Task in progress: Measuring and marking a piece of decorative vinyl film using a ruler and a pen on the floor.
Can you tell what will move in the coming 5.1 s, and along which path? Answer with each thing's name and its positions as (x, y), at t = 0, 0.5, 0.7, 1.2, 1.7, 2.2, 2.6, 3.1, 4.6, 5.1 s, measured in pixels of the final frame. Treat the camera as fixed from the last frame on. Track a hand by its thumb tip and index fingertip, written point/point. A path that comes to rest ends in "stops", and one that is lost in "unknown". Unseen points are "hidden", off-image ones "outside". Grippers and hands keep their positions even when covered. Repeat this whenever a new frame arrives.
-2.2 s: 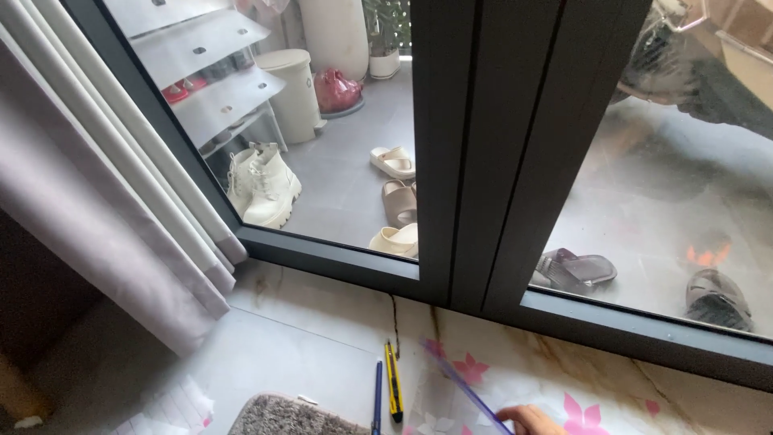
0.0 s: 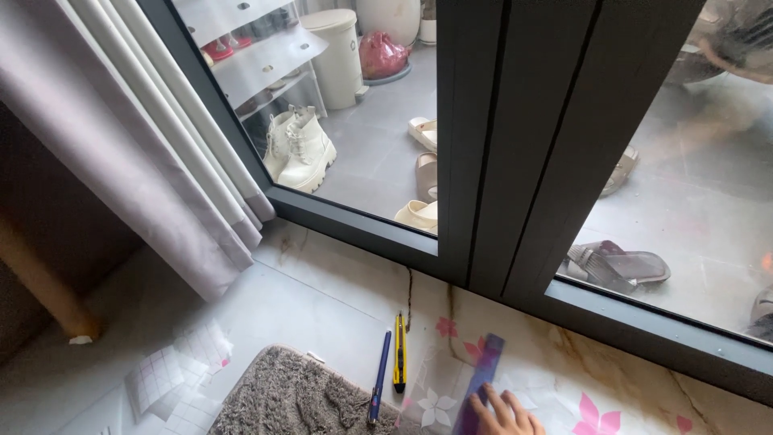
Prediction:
translucent purple ruler: (478, 393) (476, 393) (485, 370) (521, 380) (525, 362) (529, 359) (529, 359) (532, 358) (513, 387) (521, 367)
yellow utility knife: (400, 352) (400, 352) (400, 352) (400, 352) (400, 352) (400, 352) (400, 352) (400, 352) (404, 338) (410, 327)
right hand: (484, 412)/(474, 396) (471, 433)/(473, 393) (491, 413)/(485, 386) (527, 406)/(508, 377) (548, 402)/(533, 360) (541, 396)/(551, 366) (540, 396)/(553, 367) (540, 399)/(556, 366) (543, 396)/(557, 405) (548, 396)/(571, 402)

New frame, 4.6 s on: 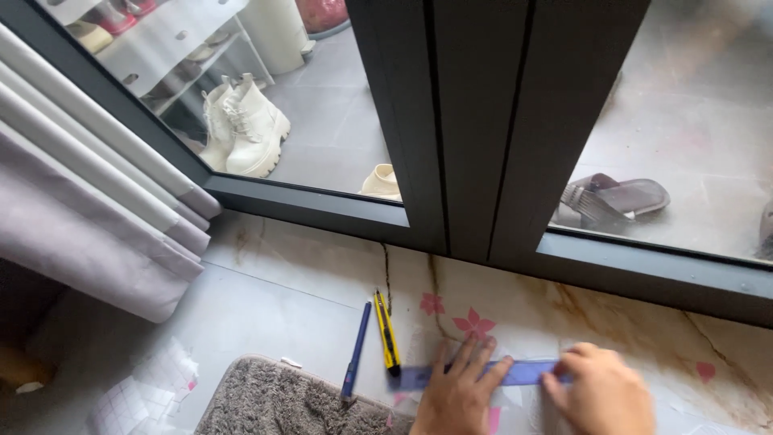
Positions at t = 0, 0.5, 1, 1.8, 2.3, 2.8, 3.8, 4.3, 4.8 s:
translucent purple ruler: (513, 372) (520, 351) (525, 355) (530, 353) (528, 349) stops
left hand: (494, 391)/(509, 358) (491, 400)/(481, 349) (487, 405)/(483, 351) (489, 402)/(485, 347) (496, 400)/(488, 346) (497, 400)/(490, 341) (490, 400)/(486, 345) stops
right hand: (548, 379)/(565, 387) (554, 379)/(580, 380) (558, 376)/(590, 390) (512, 418)/(551, 383) (513, 412)/(557, 376) (521, 407)/(562, 376) stops

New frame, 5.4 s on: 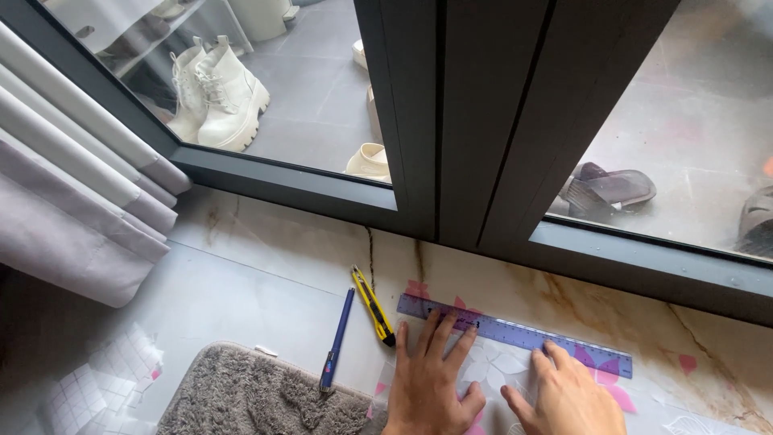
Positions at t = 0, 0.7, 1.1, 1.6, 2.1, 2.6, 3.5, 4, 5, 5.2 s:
right hand: (501, 393)/(542, 356) (504, 395)/(544, 356) (504, 394)/(543, 358) (504, 394)/(540, 363) (504, 397)/(541, 367) (501, 399)/(543, 378) (504, 398)/(549, 384) (507, 397)/(549, 384) (511, 378)/(549, 369) (511, 377)/(549, 368)

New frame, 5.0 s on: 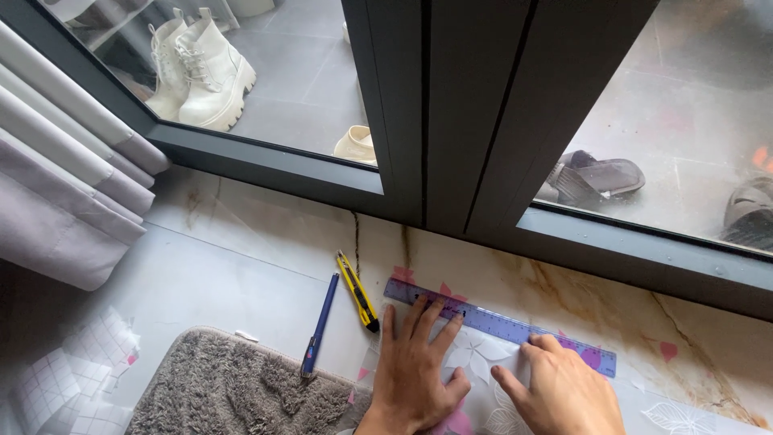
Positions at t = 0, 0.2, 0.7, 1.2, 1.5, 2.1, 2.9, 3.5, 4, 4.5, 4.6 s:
right hand: (493, 367)/(532, 359) (493, 366)/(532, 358) (492, 368)/(532, 351) (490, 369)/(532, 349) (486, 373)/(531, 344) (487, 381)/(528, 340) stops

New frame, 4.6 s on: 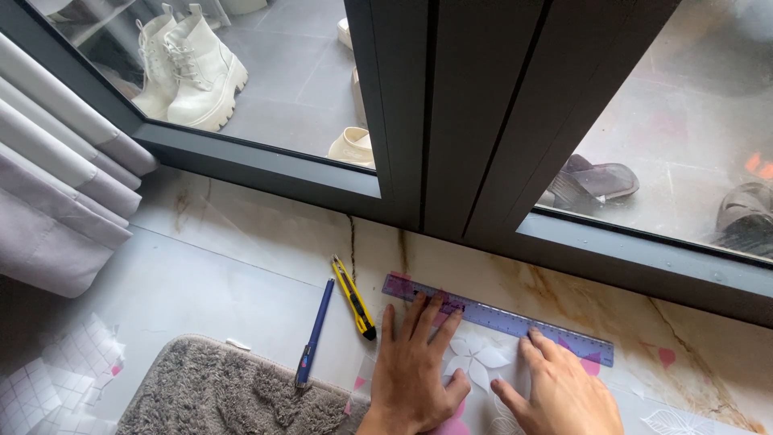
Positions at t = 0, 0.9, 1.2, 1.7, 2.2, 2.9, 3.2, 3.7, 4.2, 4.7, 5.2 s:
left hand: (460, 374)/(456, 315) (460, 373)/(457, 324) (459, 373)/(455, 331) (460, 372)/(457, 328) (461, 375)/(457, 325) (461, 372)/(458, 321) stops
right hand: (489, 386)/(528, 344) (494, 388)/(531, 352) (491, 393)/(529, 368) (498, 372)/(526, 380) (496, 373)/(527, 367) (533, 349)/(535, 344) stops

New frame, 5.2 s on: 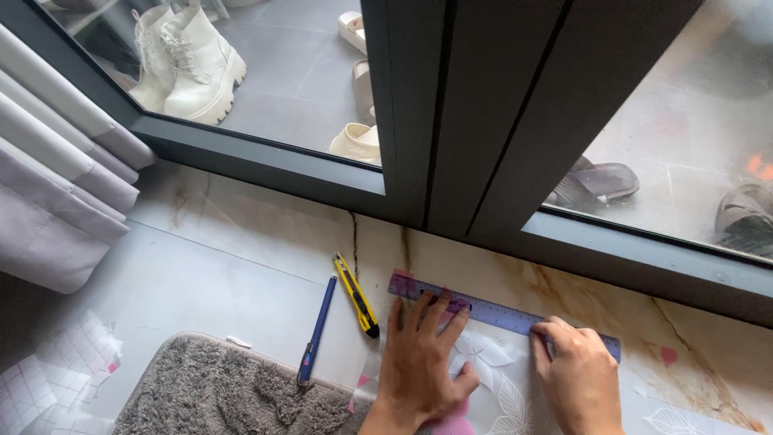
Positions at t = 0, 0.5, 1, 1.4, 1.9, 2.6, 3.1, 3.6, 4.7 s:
translucent purple ruler: (502, 315) (502, 316) (503, 316) (504, 317) (502, 318) (488, 330) (489, 336) (490, 342) (507, 333)
blue pen: (318, 330) (318, 330) (318, 330) (318, 330) (318, 330) (318, 330) (353, 307) (444, 325) hidden
left hand: (468, 366)/(464, 312) (467, 366)/(463, 312) (467, 368)/(465, 313) (469, 369)/(466, 313) (468, 367)/(463, 315) (466, 379)/(460, 330) unknown
right hand: (539, 341)/(538, 336) (539, 342)/(539, 338) (541, 342)/(540, 338) (541, 343)/(541, 338) (539, 341)/(536, 337) (504, 333)/(516, 320) (377, 323)/(400, 318) (462, 374)/(464, 348) unknown

